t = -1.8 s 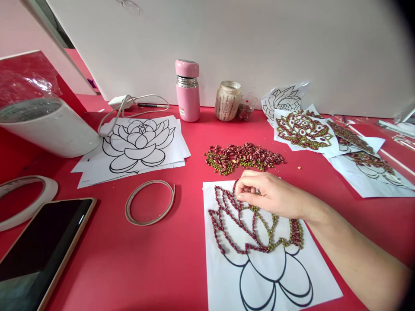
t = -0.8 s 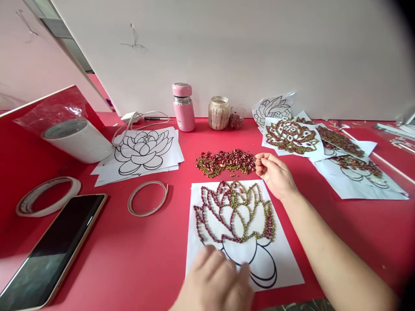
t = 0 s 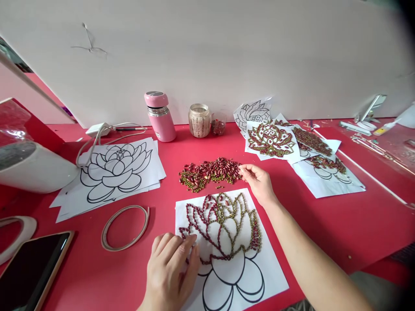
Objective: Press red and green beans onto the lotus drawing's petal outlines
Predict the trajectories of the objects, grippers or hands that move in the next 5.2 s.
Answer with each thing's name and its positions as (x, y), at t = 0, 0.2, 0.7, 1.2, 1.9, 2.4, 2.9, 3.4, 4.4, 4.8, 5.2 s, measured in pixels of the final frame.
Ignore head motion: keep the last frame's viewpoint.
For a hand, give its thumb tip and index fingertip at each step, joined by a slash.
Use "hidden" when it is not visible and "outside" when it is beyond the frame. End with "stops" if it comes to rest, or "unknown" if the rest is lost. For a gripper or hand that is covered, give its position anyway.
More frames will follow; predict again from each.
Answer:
red bean: hidden hidden hidden (232, 176) (224, 185) (222, 189) (195, 201) (195, 209) (196, 209) (194, 211) hidden
left hand: (192, 248)/(198, 240) (193, 246)/(200, 241) (191, 248)/(199, 241) (189, 254)/(199, 246) (157, 218)/(165, 212) (168, 216)/(175, 215) (172, 218)/(179, 218) (174, 218)/(181, 219) (173, 218)/(181, 217) (174, 218)/(182, 218) (176, 218)/(186, 217)
right hand: (242, 170)/(239, 169) (237, 173)/(236, 171) (237, 175)/(234, 173) (234, 177)/(231, 175) (226, 185)/(224, 186) (225, 187)/(225, 191) (199, 200)/(199, 205) (199, 207)/(199, 212) (200, 207)/(199, 211) (198, 208)/(197, 212) (199, 204)/(194, 200)

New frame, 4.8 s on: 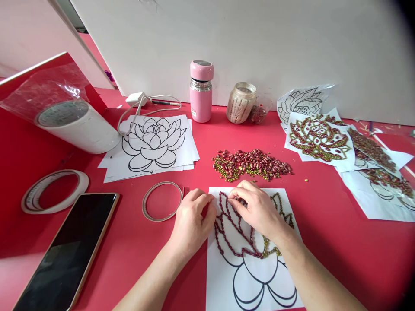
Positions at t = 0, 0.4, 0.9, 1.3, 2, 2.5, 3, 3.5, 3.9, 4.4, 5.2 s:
red bean: hidden hidden hidden (274, 171) (272, 177) (229, 199) (233, 194) hidden hidden hidden hidden
left hand: (212, 203)/(218, 204) (215, 203)/(222, 204) (215, 204)/(222, 204) (214, 204)/(219, 202) (213, 202)/(218, 200) (213, 201)/(219, 201) (214, 203)/(220, 202) (215, 202)/(220, 203) (215, 203)/(220, 203) (226, 216)/(230, 204) (219, 209)/(224, 201)
right hand: (234, 198)/(231, 201) (236, 194)/(231, 188) (229, 195)/(226, 181) (275, 175)/(273, 173) (273, 178)/(272, 180) (234, 199)/(232, 202) (238, 195)/(233, 195) (230, 198)/(228, 183) (239, 192)/(236, 179) (275, 176)/(273, 169) (258, 180)/(256, 182)

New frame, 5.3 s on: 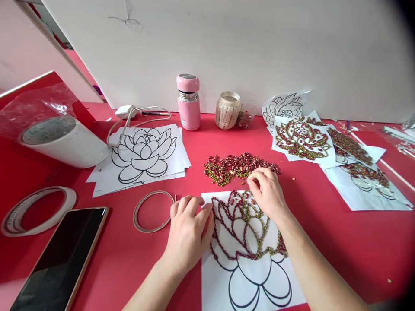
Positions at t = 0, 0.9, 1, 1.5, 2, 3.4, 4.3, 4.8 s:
red bean: (248, 180) (220, 205) (220, 205) hidden hidden hidden hidden hidden
left hand: (209, 214)/(214, 207) (210, 216)/(216, 211) (210, 218)/(216, 212) (213, 222)/(223, 211) (221, 220)/(223, 209) (220, 221)/(221, 208) (222, 223)/(226, 207) (209, 222)/(205, 205)
right hand: (251, 180)/(249, 182) (226, 204)/(223, 207) (227, 204)/(223, 206) (235, 196)/(231, 195) (237, 196)/(233, 195) (230, 200)/(225, 193) (265, 177)/(262, 172) (284, 197)/(274, 187)

